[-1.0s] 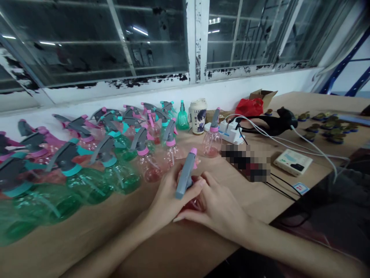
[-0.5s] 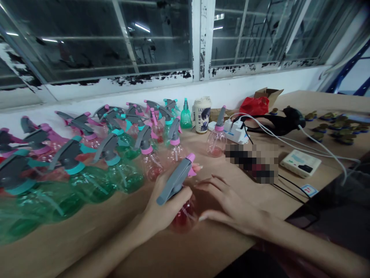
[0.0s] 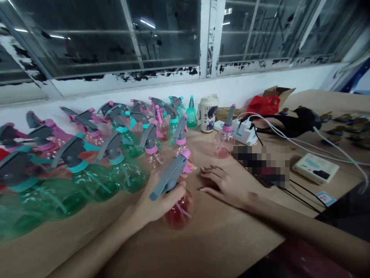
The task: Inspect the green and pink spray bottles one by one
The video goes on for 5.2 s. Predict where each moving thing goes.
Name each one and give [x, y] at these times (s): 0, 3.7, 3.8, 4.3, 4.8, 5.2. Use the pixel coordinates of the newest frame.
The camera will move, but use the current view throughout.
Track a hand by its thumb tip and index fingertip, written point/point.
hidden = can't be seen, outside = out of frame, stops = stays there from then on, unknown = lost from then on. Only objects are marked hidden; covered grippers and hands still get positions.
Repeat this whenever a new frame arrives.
pink spray bottle with gray trigger head: [176, 193] [175, 187] stops
left hand: [181, 182]/[187, 178] [185, 178]/[184, 181] [186, 178]/[190, 179] [184, 176]/[189, 172] stops
right hand: [204, 191]/[201, 176] [198, 194]/[194, 178] stops

